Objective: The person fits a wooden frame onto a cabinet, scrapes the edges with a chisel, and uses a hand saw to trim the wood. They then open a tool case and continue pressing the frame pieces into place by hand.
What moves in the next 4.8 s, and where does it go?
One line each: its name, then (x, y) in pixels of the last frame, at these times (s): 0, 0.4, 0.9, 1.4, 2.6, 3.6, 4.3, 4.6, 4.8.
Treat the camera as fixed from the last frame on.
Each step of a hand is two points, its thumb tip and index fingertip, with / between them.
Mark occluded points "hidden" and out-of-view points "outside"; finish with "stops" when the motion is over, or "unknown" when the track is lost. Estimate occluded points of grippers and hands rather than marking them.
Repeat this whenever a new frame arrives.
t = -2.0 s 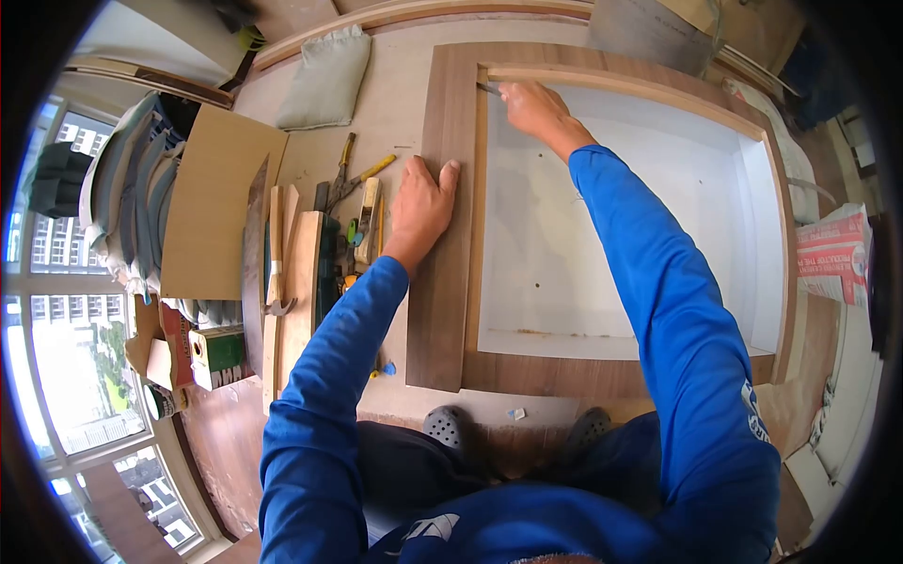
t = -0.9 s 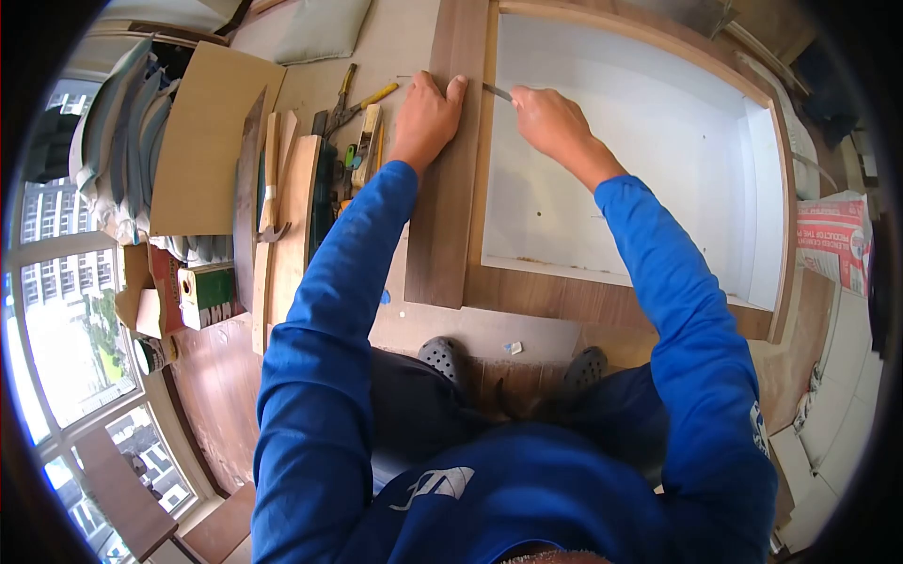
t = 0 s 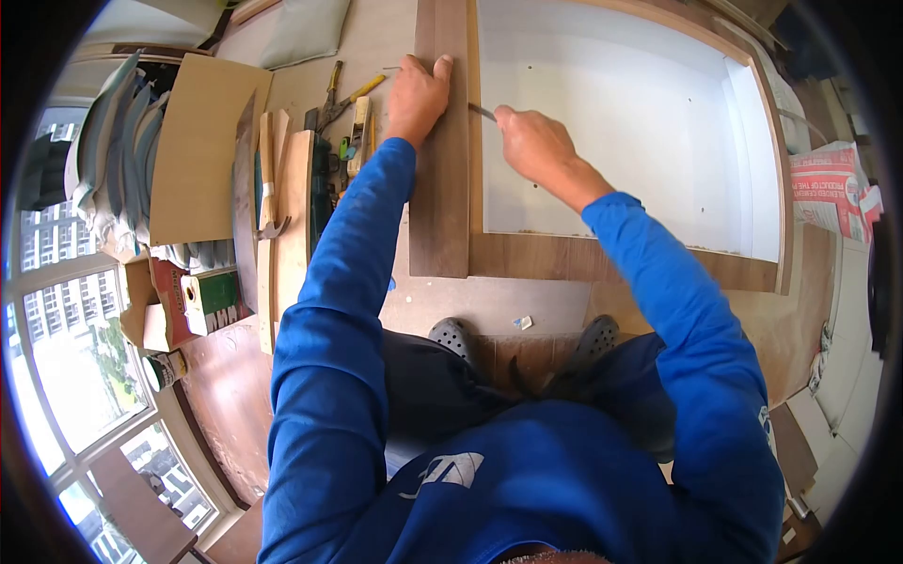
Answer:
chisel with black handle: (497, 117) (501, 118) (500, 121) (510, 125) (509, 121) (482, 155) (475, 146) (559, 168) (562, 174)
left hand: (450, 53)/(416, 67) (450, 54)/(415, 66) (450, 54)/(416, 65) (451, 53)/(415, 65) (452, 54)/(417, 65) (452, 54)/(415, 62) (452, 54)/(416, 64) (484, 94)/(486, 75) (480, 128)/(474, 117)
right hand: (512, 124)/(508, 125) (515, 126)/(509, 128) (514, 129)/(509, 131) (518, 124)/(518, 128) (526, 135)/(518, 135) (491, 178)/(492, 174) (484, 156)/(484, 153) (562, 157)/(560, 158) (564, 155)/(563, 158)

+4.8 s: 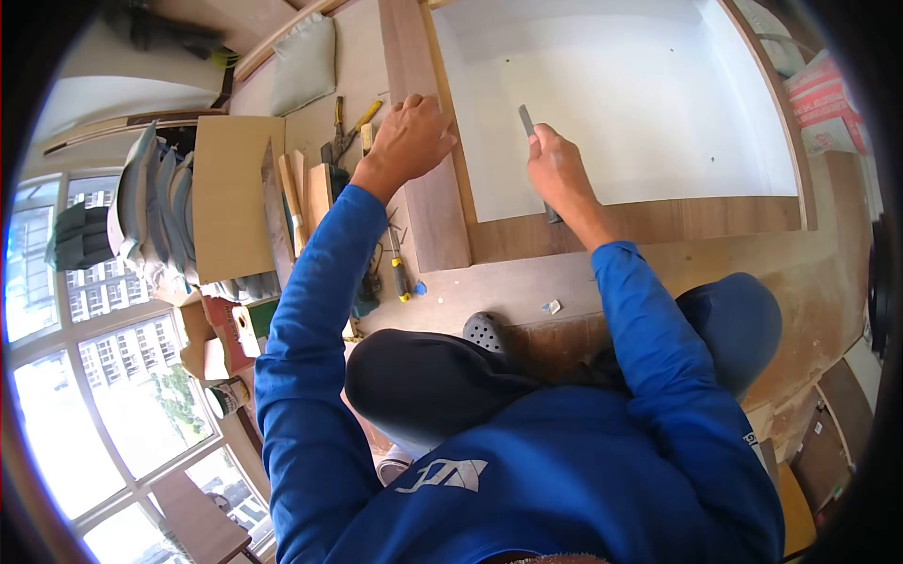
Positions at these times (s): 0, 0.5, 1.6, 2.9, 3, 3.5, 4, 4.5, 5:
chisel with black handle: (536, 152) (529, 157) (534, 152) (535, 163) (535, 167) (534, 160) (490, 179) (487, 327) (457, 342)
left hand: (449, 130)/(443, 122) (457, 133)/(450, 133) (433, 109)/(417, 91) (450, 126)/(445, 112) (449, 125)/(443, 112) (462, 211)/(464, 169) (459, 267)/(448, 228) (457, 277)/(444, 230) (421, 207)/(392, 164)
right hand: (532, 133)/(535, 137) (527, 138)/(527, 140) (532, 125)/(524, 131) (537, 126)/(531, 136) (537, 126)/(531, 135) (531, 123)/(523, 135) (489, 158)/(473, 160) (498, 335)/(482, 328) (477, 367)/(474, 365)

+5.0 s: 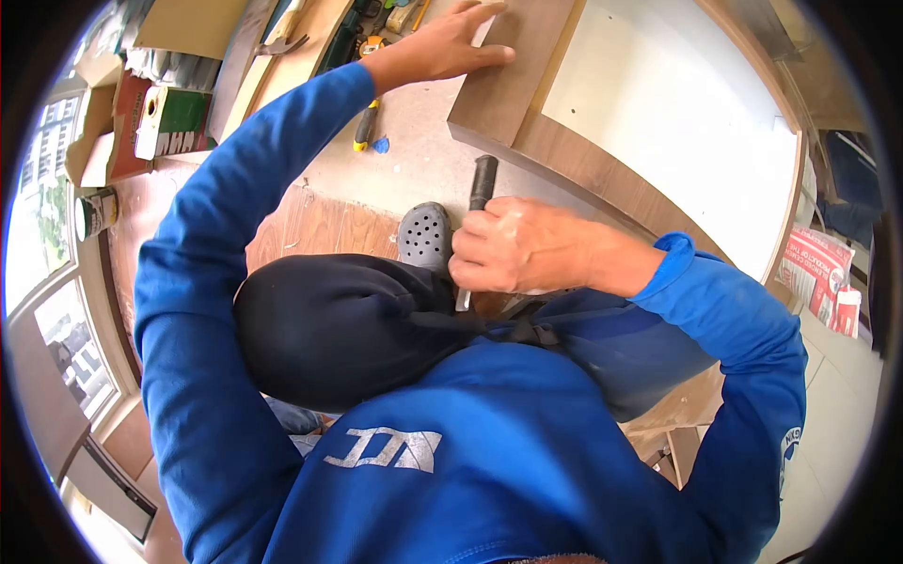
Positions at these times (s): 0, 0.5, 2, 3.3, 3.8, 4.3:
chisel with black handle: (474, 223) (480, 201) (518, 231) (494, 226) (486, 207) (489, 228)
left hand: (516, 57)/(505, 2) (534, 77)/(506, 8) (493, 133)/(540, 110) (486, 136)/(517, 98) stops
right hand: (485, 265)/(486, 260) (483, 240)/(484, 232) (513, 271)/(516, 264) (494, 257)/(500, 249) (487, 245)/(490, 234) (487, 259)/(488, 252)

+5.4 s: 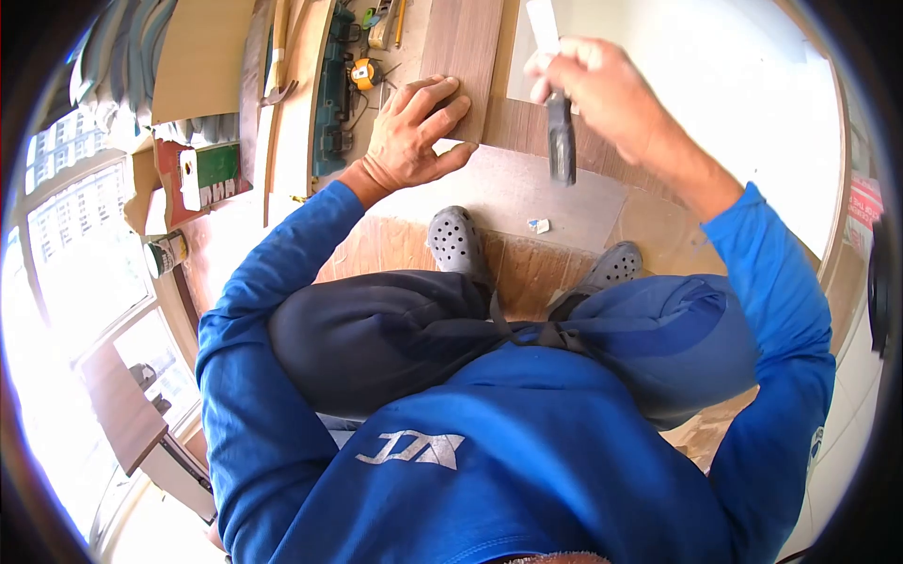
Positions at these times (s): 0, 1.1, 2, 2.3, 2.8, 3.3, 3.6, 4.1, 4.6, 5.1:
chisel with black handle: (556, 93) (565, 74) (555, 78) (551, 82) (547, 90) (548, 105) (512, 131) (502, 128) (509, 147) (512, 137)
left hand: (467, 140)/(468, 98) (461, 142)/(469, 99) (446, 153)/(466, 134) (437, 156)/(464, 142) (440, 158)/(467, 144) (443, 160)/(471, 143) (424, 169)/(441, 150) (445, 135)/(462, 157) stops
right hand: (538, 61)/(538, 80) (558, 43)/(554, 60) (545, 43)/(540, 53) (538, 48)/(533, 59) (532, 57)/(528, 67) (535, 72)/(532, 85) (515, 133)/(527, 135) (499, 132)/(511, 125) (507, 143)/(518, 143) (510, 150)/(513, 144)

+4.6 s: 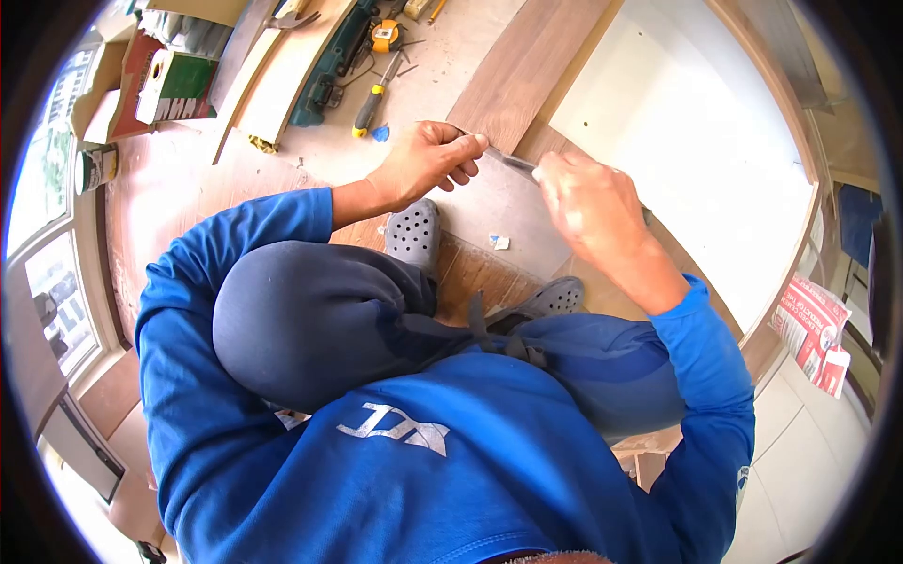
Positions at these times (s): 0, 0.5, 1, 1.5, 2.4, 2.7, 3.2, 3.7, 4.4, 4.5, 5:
chisel with black handle: (547, 173) (552, 164) (553, 167) (541, 176) (551, 194) (535, 140) (547, 137) (539, 162) (544, 158) (575, 142) (547, 143)
left hand: (485, 134)/(475, 156) (486, 134)/(473, 158) (484, 134)/(471, 158) (484, 135)/(476, 155) (482, 136)/(476, 155) (483, 136)/(477, 155) (493, 140)/(477, 161) (493, 139)/(477, 160) (490, 138)/(478, 160) (496, 153)/(481, 172) (471, 159)/(497, 147)
right hand: (549, 169)/(556, 172) (546, 175)/(550, 171) (559, 181)/(567, 181) (514, 165)/(511, 158) (535, 216)/(530, 202) (514, 147)/(525, 135) (539, 143)/(546, 137) (543, 165)/(548, 167) (553, 171)/(561, 170) (568, 146)/(581, 152) (532, 149)/(544, 145)

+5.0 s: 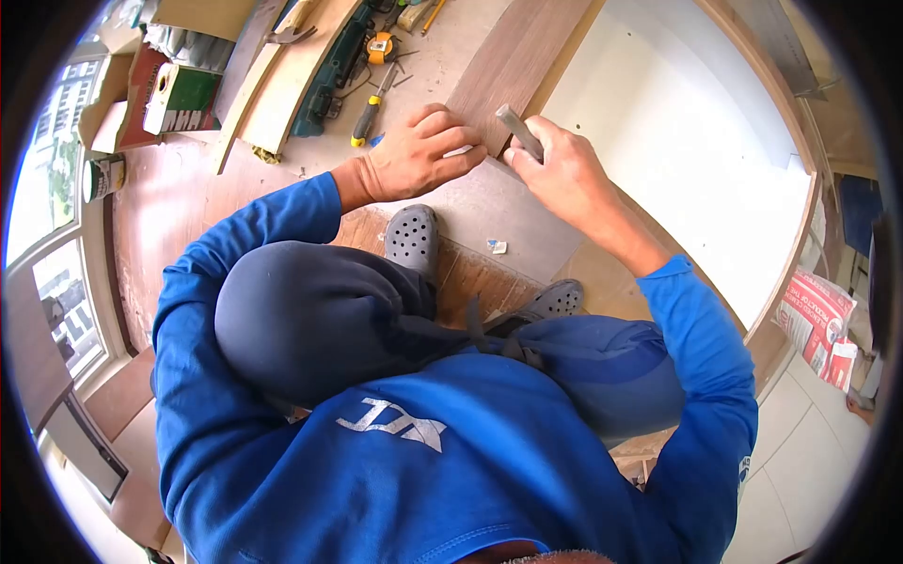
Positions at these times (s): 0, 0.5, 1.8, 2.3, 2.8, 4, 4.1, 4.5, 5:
chisel with black handle: (533, 144) (531, 134) (370, 87) (363, 110) stops
claw hammer with wooden handle: (298, 16) (298, 16) (298, 16) (298, 16) (298, 16) outside outside outside (442, 36)
orange tape measure: (381, 48) (381, 48) (381, 48) (381, 48) (386, 47) (402, 47) stops
left hand: (459, 162)/(483, 149) (452, 146)/(463, 105) (370, 52)/(366, 40) (264, 21)/(260, 22) (395, 59)/(379, 34) (311, 25)/(281, 12) (309, 26)/(282, 14) (308, 24)/(283, 12) (429, 92)/(412, 66)
right hand: (516, 149)/(529, 144) (494, 66)/(485, 77) (586, 126)/(581, 110) (551, 149)/(555, 127) (549, 153)/(554, 128) unknown

